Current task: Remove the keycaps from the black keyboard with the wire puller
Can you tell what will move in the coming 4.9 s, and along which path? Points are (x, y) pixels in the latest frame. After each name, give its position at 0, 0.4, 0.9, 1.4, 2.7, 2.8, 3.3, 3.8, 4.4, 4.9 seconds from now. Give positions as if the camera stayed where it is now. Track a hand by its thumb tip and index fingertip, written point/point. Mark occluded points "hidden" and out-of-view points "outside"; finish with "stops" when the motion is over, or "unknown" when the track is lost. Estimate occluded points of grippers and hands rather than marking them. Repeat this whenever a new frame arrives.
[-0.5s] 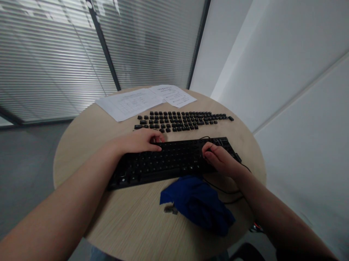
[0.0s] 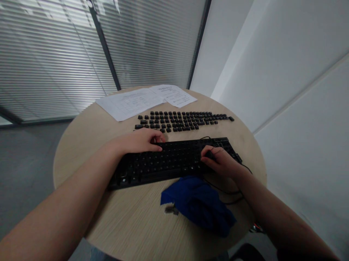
wire keycap puller: (210, 154) (211, 155) (213, 154) (214, 154) (209, 155) (209, 155) (212, 156) (215, 154) (220, 150) (230, 148)
left hand: (161, 149)/(163, 145) (161, 149)/(164, 145) (161, 150)/(163, 145) (161, 149)/(163, 145) (195, 165)/(189, 163) (195, 165)/(191, 161) (196, 165)/(191, 161) (197, 163)/(192, 160) (192, 155)/(187, 152) (183, 149)/(178, 148)
right hand: (200, 160)/(202, 161) (200, 160)/(203, 161) (204, 158)/(208, 160) (205, 156)/(208, 158) (202, 154)/(200, 158) (203, 154)/(201, 158) (205, 154)/(202, 159) (208, 152)/(206, 158) (211, 147)/(209, 152) (231, 141)/(219, 149)

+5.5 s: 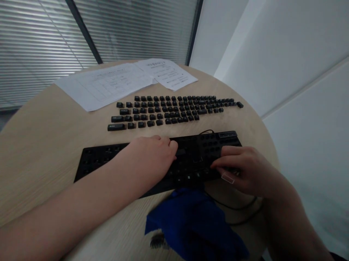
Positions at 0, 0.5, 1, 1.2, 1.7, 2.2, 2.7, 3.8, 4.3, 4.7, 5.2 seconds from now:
wire keycap puller: (232, 173) (227, 172) (223, 171) (224, 171) (210, 181) (223, 171) (223, 168) hidden hidden hidden hidden
long black keycap: (181, 153) (181, 153) (181, 153) (181, 153) (181, 153) (182, 152) (187, 151) (206, 119) (204, 117) stops
left hand: (173, 155)/(167, 154) (174, 155)/(168, 156) (173, 154)/(167, 154) (174, 155)/(167, 155) (173, 154)/(167, 153) (174, 154)/(168, 153) (178, 156)/(171, 154) (164, 158)/(158, 152) (162, 156)/(158, 151) stops
right hand: (219, 170)/(212, 172) (214, 168)/(207, 171) (212, 168)/(204, 168) (211, 167)/(203, 168) (200, 181)/(192, 173) (212, 167)/(207, 170) (208, 160)/(202, 158) (211, 120)/(209, 118) (208, 118)/(205, 114) (206, 117)/(203, 116) (207, 115)/(205, 113)

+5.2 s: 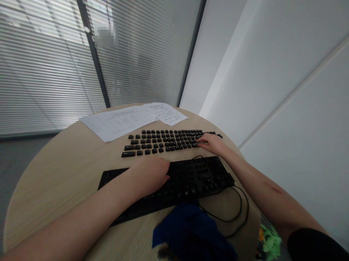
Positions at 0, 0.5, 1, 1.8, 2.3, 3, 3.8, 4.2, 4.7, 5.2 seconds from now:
wire keycap puller: hidden (239, 159) (225, 162) (226, 170) (225, 170) (223, 170) (222, 171) (221, 171) (223, 172) (226, 172)
left hand: (167, 175)/(163, 173) (167, 174)/(162, 169) (155, 167)/(153, 166) (155, 171)/(158, 163) (154, 175)/(159, 166) stops
right hand: (199, 144)/(197, 143) (245, 150)/(226, 153) (219, 163)/(217, 159) (222, 164)/(221, 169) (220, 165)/(221, 170) (217, 166)/(217, 171) (216, 168)/(215, 173) (214, 170)/(215, 174) (216, 171)/(217, 177) (225, 161)/(225, 168)

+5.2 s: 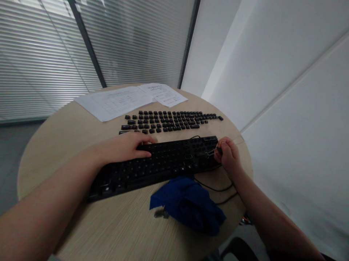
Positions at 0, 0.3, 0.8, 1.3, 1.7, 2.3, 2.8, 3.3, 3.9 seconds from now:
wire keycap puller: (220, 150) (221, 150) (199, 175) (198, 171) (210, 166) (200, 177) hidden hidden hidden
small black keycap: (207, 154) (203, 150) (180, 154) (176, 152) (182, 161) (188, 165) (210, 122) (200, 127) (200, 125)
left hand: (150, 153)/(155, 145) (157, 147)/(158, 142) (180, 158)/(177, 157) (174, 154)/(169, 157) (183, 164)/(177, 165) (189, 169)/(183, 171) (156, 137)/(154, 141) (143, 128)/(141, 135) (144, 128)/(141, 133)
right hand: (220, 139)/(220, 147) (216, 150)/(215, 153) (191, 179)/(189, 177) (188, 174)/(191, 172) (206, 161)/(197, 160) (191, 169)/(189, 165) (211, 126)/(210, 124) (202, 129)/(201, 127) (202, 127)/(201, 126)

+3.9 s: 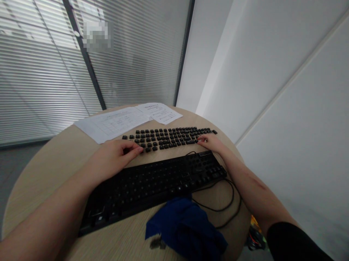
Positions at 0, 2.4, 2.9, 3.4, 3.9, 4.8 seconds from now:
wire keycap puller: hidden (220, 163) (223, 161) (229, 160) (198, 176) (184, 183)
small black keycap: hidden hidden hidden (216, 166) (180, 163) (167, 164)
left hand: (142, 150)/(140, 154) (147, 169)/(146, 170) (146, 169)/(146, 169) (146, 168)/(146, 166) (171, 171)/(170, 165) (168, 168)/(166, 167)
right hand: (198, 142)/(198, 141) (213, 164)/(213, 168) (217, 161)/(215, 164) (222, 157)/(223, 162) (192, 176)/(189, 181) (181, 184)/(174, 187)

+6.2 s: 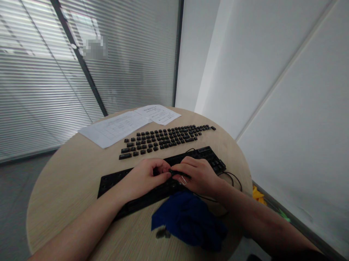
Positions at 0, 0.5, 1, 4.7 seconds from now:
small black keycap: (171, 171) (200, 136) (199, 137) (199, 139)
left hand: (171, 174)/(169, 178) (156, 162)/(159, 163) (147, 161)/(145, 170) (149, 166)/(143, 170)
right hand: (174, 176)/(171, 170) (199, 139)/(199, 136) (201, 140)/(199, 138) unknown

